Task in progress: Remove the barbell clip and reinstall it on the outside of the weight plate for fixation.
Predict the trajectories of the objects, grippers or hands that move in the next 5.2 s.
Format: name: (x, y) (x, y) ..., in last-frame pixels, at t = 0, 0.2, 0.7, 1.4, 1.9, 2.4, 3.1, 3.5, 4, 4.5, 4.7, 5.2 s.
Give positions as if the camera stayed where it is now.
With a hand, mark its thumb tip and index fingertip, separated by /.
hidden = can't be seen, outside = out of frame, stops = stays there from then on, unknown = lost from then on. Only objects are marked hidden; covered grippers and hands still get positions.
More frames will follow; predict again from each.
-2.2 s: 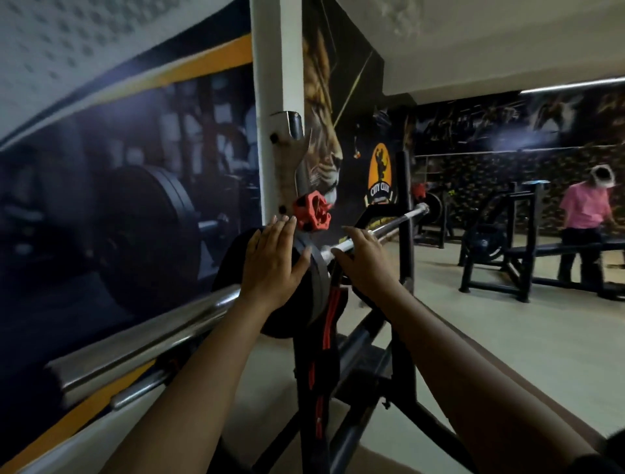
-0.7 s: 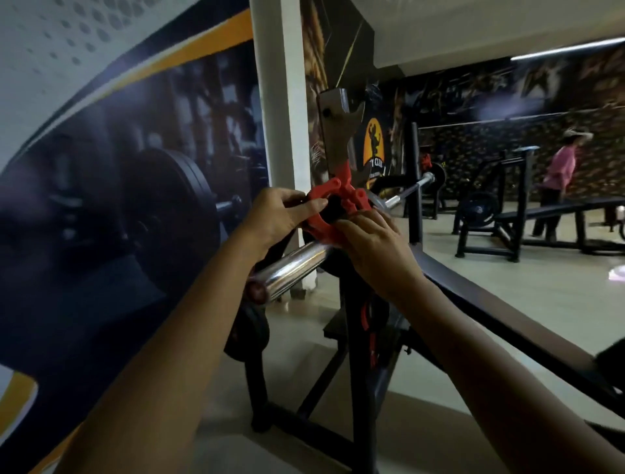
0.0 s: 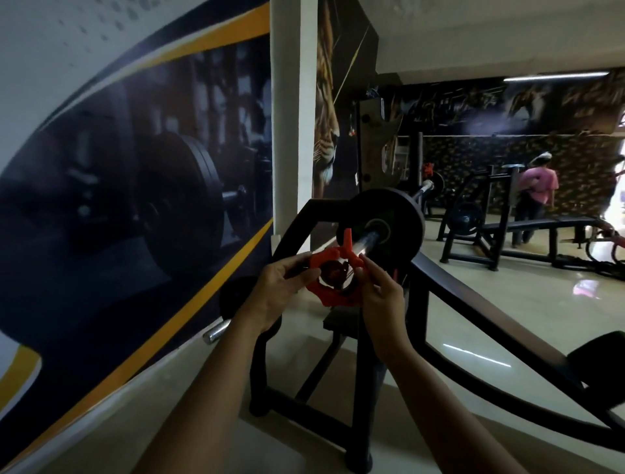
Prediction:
red barbell clip: (335, 275) (332, 274) (352, 246) (368, 222) (359, 227) (366, 222) (370, 226) stops
left hand: (320, 271)/(324, 253) (314, 270)/(320, 251) (327, 230)/(342, 240) (361, 222)/(363, 214) (358, 221)/(353, 194) (360, 222)/(354, 195) (365, 225)/(360, 189) (365, 224)/(360, 190) (363, 218)/(364, 190) stops
right hand: (362, 273)/(360, 252) (357, 273)/(355, 256) (369, 252)/(381, 237) (376, 222)/(386, 218) (360, 206)/(398, 214) (380, 203)/(380, 213) (385, 210)/(382, 203) (381, 246)/(387, 202) (387, 241)/(394, 217) (381, 242)/(393, 217) (386, 247)/(394, 218) (385, 246)/(393, 221)

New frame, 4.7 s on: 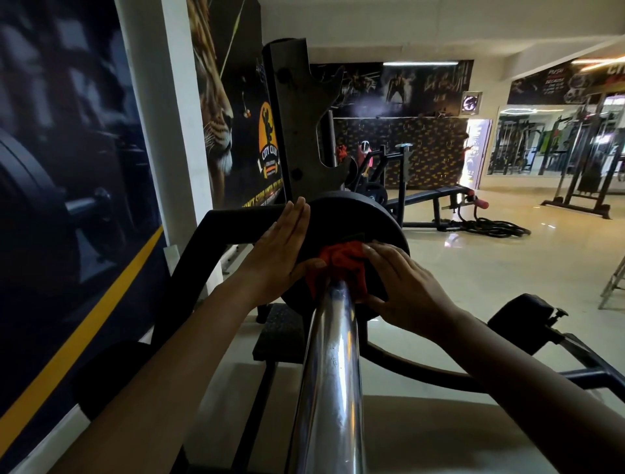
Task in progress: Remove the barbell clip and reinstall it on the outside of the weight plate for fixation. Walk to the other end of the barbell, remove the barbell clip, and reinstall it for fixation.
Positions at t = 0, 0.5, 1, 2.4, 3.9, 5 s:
red barbell clip: (339, 269) (340, 268) (352, 281) hidden hidden hidden
left hand: (324, 261)/(303, 205) (325, 263)/(303, 206) (324, 261)/(292, 186) outside outside (551, 218)/(540, 214)
right hand: (359, 296)/(367, 245) (361, 298)/(366, 251) (368, 262)/(369, 203) outside outside (553, 218)/(546, 213)

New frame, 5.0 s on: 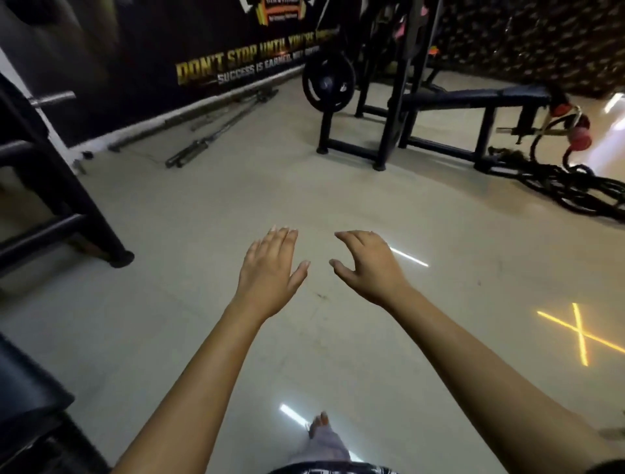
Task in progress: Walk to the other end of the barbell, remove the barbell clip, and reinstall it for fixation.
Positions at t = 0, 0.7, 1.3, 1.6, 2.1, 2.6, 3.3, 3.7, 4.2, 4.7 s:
left hand: (306, 260)/(292, 231) (217, 107)/(202, 93) (130, 49)/(110, 36) (89, 13)/(63, 4) outside outside outside outside outside outside
right hand: (335, 261)/(341, 234) (231, 102)/(229, 93) (139, 46)/(131, 34) (89, 14)/(78, 1) outside outside outside outside outside outside

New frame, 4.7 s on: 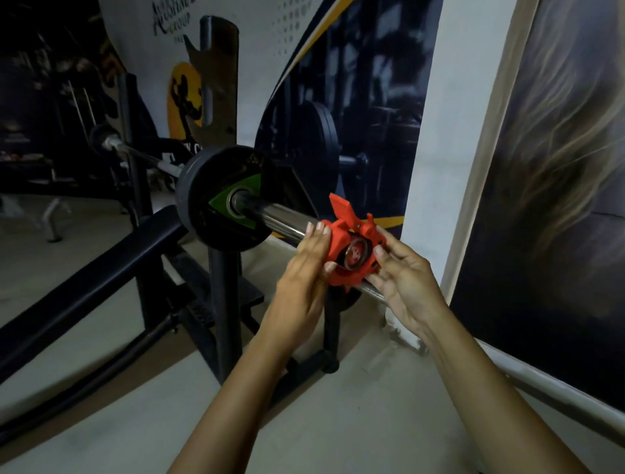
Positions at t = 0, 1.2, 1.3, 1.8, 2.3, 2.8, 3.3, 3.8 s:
red barbell clip: (353, 251) (248, 202) (247, 202) (242, 209) (250, 201) stops
left hand: (334, 262)/(323, 222) (241, 211)/(191, 159) (243, 214)/(189, 158) (242, 201)/(192, 159) (248, 196)/(194, 156) (245, 200)/(203, 150) (256, 191)/(215, 147) (257, 190)/(215, 147)
right hand: (375, 249)/(369, 226) (245, 159)/(241, 177) (238, 168)/(242, 179) (221, 174)/(238, 188) (253, 161)/(249, 159) (270, 219)/(250, 157) (269, 214)/(260, 176) (270, 213)/(260, 176)

